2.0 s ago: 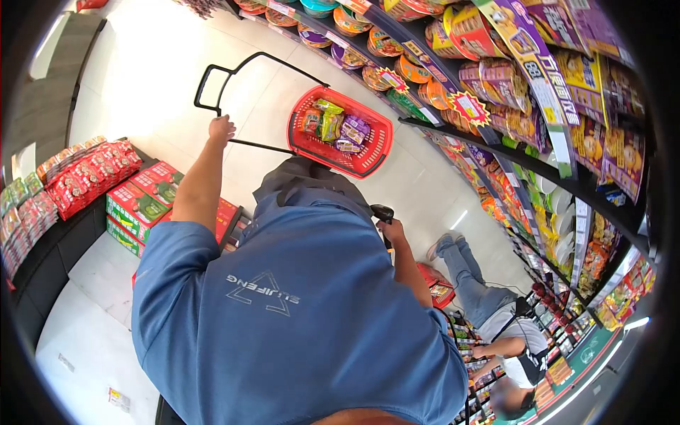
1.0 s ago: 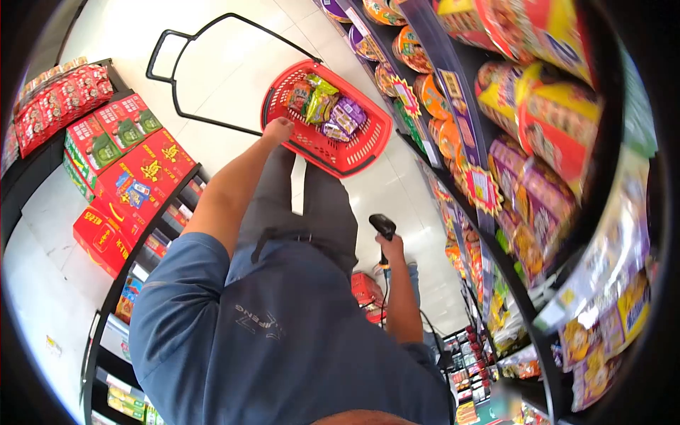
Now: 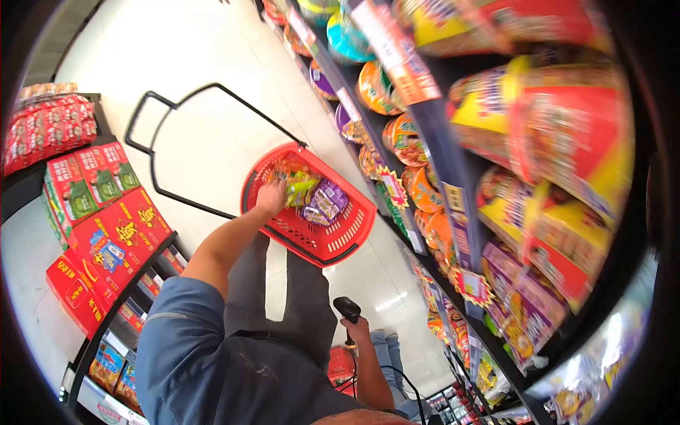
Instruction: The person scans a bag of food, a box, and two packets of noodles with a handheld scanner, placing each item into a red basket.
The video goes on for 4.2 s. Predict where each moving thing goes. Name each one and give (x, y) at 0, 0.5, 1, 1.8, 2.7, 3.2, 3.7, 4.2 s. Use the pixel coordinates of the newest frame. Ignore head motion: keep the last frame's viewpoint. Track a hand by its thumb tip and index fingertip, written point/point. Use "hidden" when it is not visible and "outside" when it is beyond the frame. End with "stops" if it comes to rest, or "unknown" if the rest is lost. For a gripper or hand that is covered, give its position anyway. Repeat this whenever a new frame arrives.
black handheld barcode scanner: (346, 310) (368, 336) outside outside outside outside outside outside
lime-green noodle packet: (300, 191) (314, 287) outside hidden outside outside outside outside
left hand: (286, 195)/(283, 182) (289, 291)/(280, 281) unknown
right hand: (341, 319)/(346, 320) (360, 354)/(367, 340) outside outside outside outside outside outside

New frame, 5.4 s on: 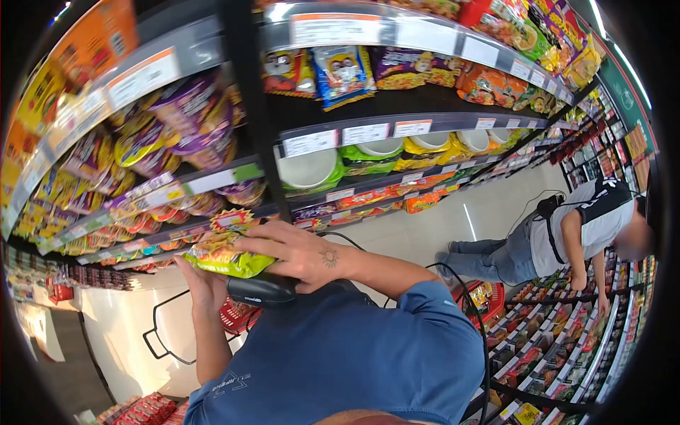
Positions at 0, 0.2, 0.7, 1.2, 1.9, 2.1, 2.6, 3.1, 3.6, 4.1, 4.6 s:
black handheld barcode scanner: (261, 290) (301, 272) (376, 194) (331, 229) (331, 263) (355, 256) (439, 205) (513, 139) (516, 132) (505, 135) (523, 126)
lime-green noodle packet: (228, 255) (261, 222) (257, 214) (241, 274) (277, 254) (303, 237) (396, 182) (491, 114) (500, 100) (511, 100) (529, 99)
left hand: (176, 254)/(207, 231) (221, 229)/(229, 204) (232, 235)/(216, 203) (208, 264)/(203, 224) (273, 255)/(255, 211) (299, 261)/(292, 227) (378, 212)/(373, 190) (480, 138)/(471, 119) (482, 118)/(480, 99) (485, 116)/(491, 95) (502, 118)/(511, 97)
right hand: (294, 286)/(267, 269) (335, 265)/(307, 253) (376, 227)/(349, 197) (332, 262)/(308, 230) (335, 299)/(315, 256) (352, 291)/(339, 245) (437, 215)/(419, 190) (509, 141)/(495, 124) (510, 129)/(519, 105) (504, 137)/(504, 115) (520, 133)/(524, 114)

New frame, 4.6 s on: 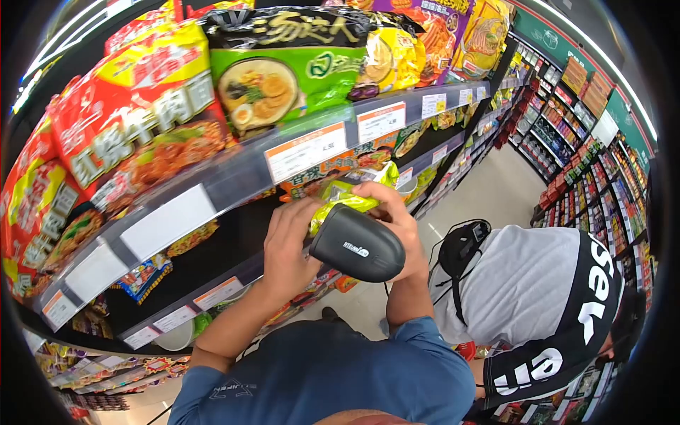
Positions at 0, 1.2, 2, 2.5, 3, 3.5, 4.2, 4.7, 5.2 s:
black handheld barcode scanner: (357, 244) (468, 117) (469, 119) (437, 180) (314, 275) (299, 296) (332, 266) (335, 266) (286, 316)
lime-green noodle packet: (351, 193) (448, 125) (450, 125) (450, 122) (450, 122) (450, 122) (444, 129) stops
left hand: (323, 238)/(320, 204) (385, 219)/(388, 202) (381, 226)/(384, 210) (367, 252)/(370, 232) (358, 283)/(359, 262) (352, 305)/(356, 284) (377, 279)/(385, 256) (381, 276)/(387, 255) (321, 323)/(324, 304)
right hand: (355, 258)/(353, 222) (462, 124)/(459, 119) (460, 123)/(462, 106) (431, 189)/(428, 167) (339, 293)/(317, 258) (471, 124)/(465, 121) (436, 122)/(453, 100) (433, 119)/(450, 106) (454, 125)/(458, 122)

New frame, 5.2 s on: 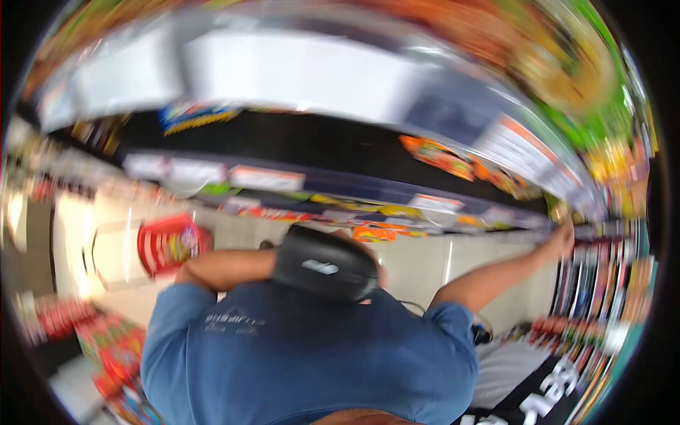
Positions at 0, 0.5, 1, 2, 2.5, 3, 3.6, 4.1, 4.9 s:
black handheld barcode scanner: (324, 265) (249, 259) (180, 274) (164, 257) (187, 255) (162, 256) (78, 248) (67, 263) (66, 279)
lime-green noodle packet: hidden (177, 249) (177, 249) (177, 249) (176, 247) (161, 253) (88, 260) (71, 270) (58, 302)
left hand: (354, 299)/(372, 284) (279, 304)/(277, 280) (191, 287)/(185, 240) (164, 262)/(167, 265) (177, 252)/(174, 255) (159, 259)/(161, 262) (81, 269)/(86, 274) (74, 289)/(72, 273) (54, 300)/(48, 297)
right hand: (568, 221)/(570, 221) (310, 320)/(295, 281) (201, 289)/(186, 266) (163, 266)/(164, 265) (183, 263)/(186, 261) (160, 264)/(163, 259) (77, 261)/(81, 242) (72, 280)/(66, 253) (72, 293)/(62, 273)

